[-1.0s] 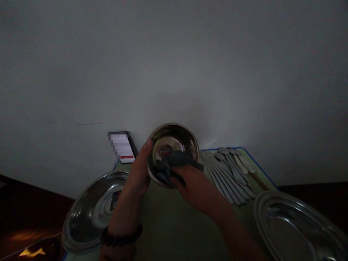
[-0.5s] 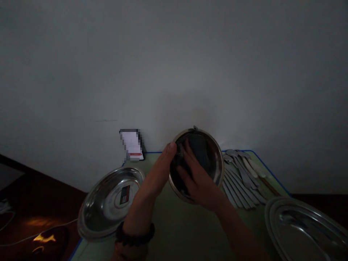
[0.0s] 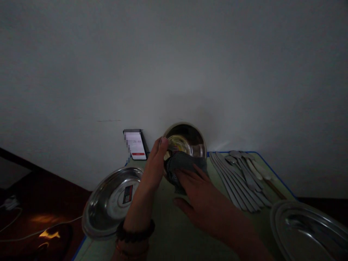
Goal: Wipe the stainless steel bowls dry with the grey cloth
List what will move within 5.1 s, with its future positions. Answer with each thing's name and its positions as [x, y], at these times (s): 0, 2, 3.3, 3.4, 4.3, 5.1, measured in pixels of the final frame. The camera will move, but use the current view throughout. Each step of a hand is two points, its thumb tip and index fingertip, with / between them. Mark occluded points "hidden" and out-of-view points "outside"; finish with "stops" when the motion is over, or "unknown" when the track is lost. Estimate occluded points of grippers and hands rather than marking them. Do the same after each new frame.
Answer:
round stainless steel bowl: [184, 152] hidden hidden hidden [202, 177] [187, 157]
grey cloth: [184, 167] [179, 162] [180, 167] [178, 163] [202, 149] [189, 171]
right hand: [177, 199]/[171, 173] [180, 179]/[166, 157] [178, 193]/[171, 172] [173, 188]/[164, 170] [191, 165]/[192, 143] [189, 181]/[176, 173]

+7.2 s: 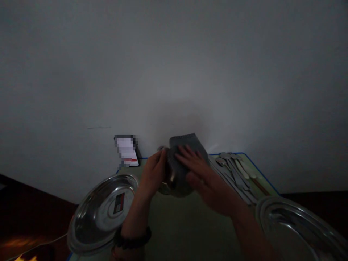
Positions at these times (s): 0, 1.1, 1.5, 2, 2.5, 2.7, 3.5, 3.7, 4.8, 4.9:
round stainless steel bowl: [178, 171] [179, 170] [181, 192] [186, 190] [180, 180] [184, 193] [181, 189] [183, 183] [180, 183] [182, 188]
grey cloth: [186, 153] [207, 164] [191, 169] [196, 173] [206, 163] [195, 176] [196, 169] [205, 165] [201, 170] [199, 173]
left hand: [168, 150]/[171, 162] [150, 149]/[153, 160] [178, 163]/[174, 180] [181, 165]/[176, 178] [161, 154]/[162, 165] [183, 167]/[177, 183] [172, 159]/[168, 174] [168, 155]/[165, 171] [170, 159]/[168, 171] [175, 163]/[172, 174]
right hand: [186, 170]/[180, 153] [206, 147]/[202, 158] [188, 162]/[186, 170] [190, 163]/[191, 169] [200, 153]/[201, 164] [188, 166]/[189, 174] [191, 159]/[190, 165] [200, 153]/[198, 161] [194, 159]/[192, 163] [192, 161]/[190, 164]

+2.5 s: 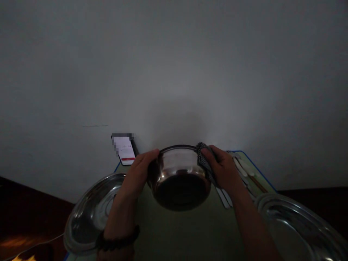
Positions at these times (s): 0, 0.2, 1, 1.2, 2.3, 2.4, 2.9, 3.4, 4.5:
round stainless steel bowl: [180, 178] [184, 191] [181, 186] [183, 181] [180, 181] [182, 186] [182, 184] [181, 175] [187, 155]
grey cloth: [206, 161] [195, 173] [196, 166] [205, 162] [201, 167] [199, 170] [198, 174] [208, 164] [223, 159]
left hand: [161, 151]/[162, 163] [183, 164]/[177, 181] [172, 157]/[168, 172] [168, 153]/[165, 169] [170, 156]/[168, 168] [175, 161]/[172, 172] [176, 163]/[176, 167] [161, 151]/[163, 160] [153, 142]/[156, 150]
right hand: [200, 151]/[200, 162] [188, 163]/[189, 171] [191, 157]/[190, 163] [200, 151]/[198, 159] [195, 156]/[192, 161] [192, 159]/[190, 162] [189, 163]/[188, 165] [201, 153]/[198, 157] [222, 137]/[211, 145]

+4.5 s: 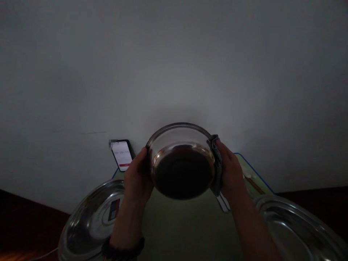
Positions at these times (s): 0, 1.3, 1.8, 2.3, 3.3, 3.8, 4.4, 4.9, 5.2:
round stainless steel bowl: [181, 161] [177, 156] [180, 159] [179, 163] [177, 173] [175, 168] [165, 153] [174, 154] [174, 154]
grey cloth: [216, 164] [213, 166] [215, 164] [218, 146] [194, 152] [197, 157] [179, 157] stops
left hand: [148, 149]/[151, 156] [151, 161]/[147, 157] [142, 154]/[146, 154] unknown
right hand: [214, 143]/[205, 150] [214, 145]/[204, 145] [216, 141]/[205, 144] [228, 145]/[215, 143] [199, 159]/[193, 142] [203, 153]/[197, 137] [177, 169]/[180, 146] [174, 171]/[177, 149] [174, 171]/[177, 149]

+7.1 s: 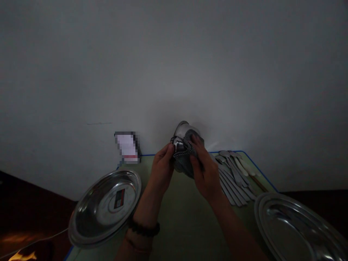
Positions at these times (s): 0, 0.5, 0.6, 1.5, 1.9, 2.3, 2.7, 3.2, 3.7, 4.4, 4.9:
round stainless steel bowl: [186, 147] [180, 167] [181, 167] [181, 167] [180, 152] [179, 147] [186, 147] [183, 149] [188, 166] [175, 145] [197, 142]
grey cloth: [188, 154] [188, 156] [189, 157] [191, 152] [201, 146] [199, 145] [189, 149] [196, 148] [199, 153] [199, 148] [197, 149]
left hand: [176, 144]/[181, 144] [177, 148]/[179, 158] [177, 148]/[178, 159] [174, 146]/[176, 156] [155, 140]/[160, 149] [153, 143]/[162, 137] [164, 140]/[175, 140] [162, 139]/[171, 142] [180, 145]/[183, 161] [146, 140]/[158, 133] [171, 141]/[186, 139]
right hand: [192, 157]/[189, 140] [194, 156]/[187, 141] [194, 156]/[187, 142] [199, 153]/[189, 144] [209, 146]/[209, 132] [199, 154]/[206, 133] [182, 163]/[185, 139] [190, 161]/[198, 137] [204, 153]/[203, 137] [202, 156]/[211, 134] [188, 160]/[202, 134]

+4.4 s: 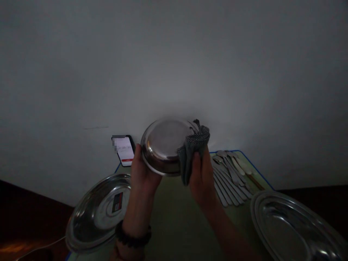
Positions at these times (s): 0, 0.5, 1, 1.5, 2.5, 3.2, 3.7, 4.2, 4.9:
round stainless steel bowl: [171, 147] [191, 144] [189, 160] [177, 152] [180, 170] [180, 143] [183, 153] [181, 166] [184, 165]
grey cloth: [193, 149] [190, 150] [204, 146] [190, 149] [182, 157] [194, 156] [210, 146] [200, 148] [182, 157]
left hand: [142, 143]/[154, 136] [166, 143]/[180, 141] [169, 143]/[177, 156] [153, 146]/[166, 139] [176, 153]/[174, 161] [150, 146]/[161, 135] [155, 145]/[162, 147] [164, 146]/[169, 162] [174, 151]/[177, 160]
right hand: [196, 158]/[204, 136] [183, 161]/[194, 136] [211, 147]/[206, 133] [192, 156]/[201, 134] [180, 166]/[183, 144] [185, 168]/[211, 143] [214, 151]/[214, 134] [203, 152]/[200, 141] [179, 168]/[178, 150]

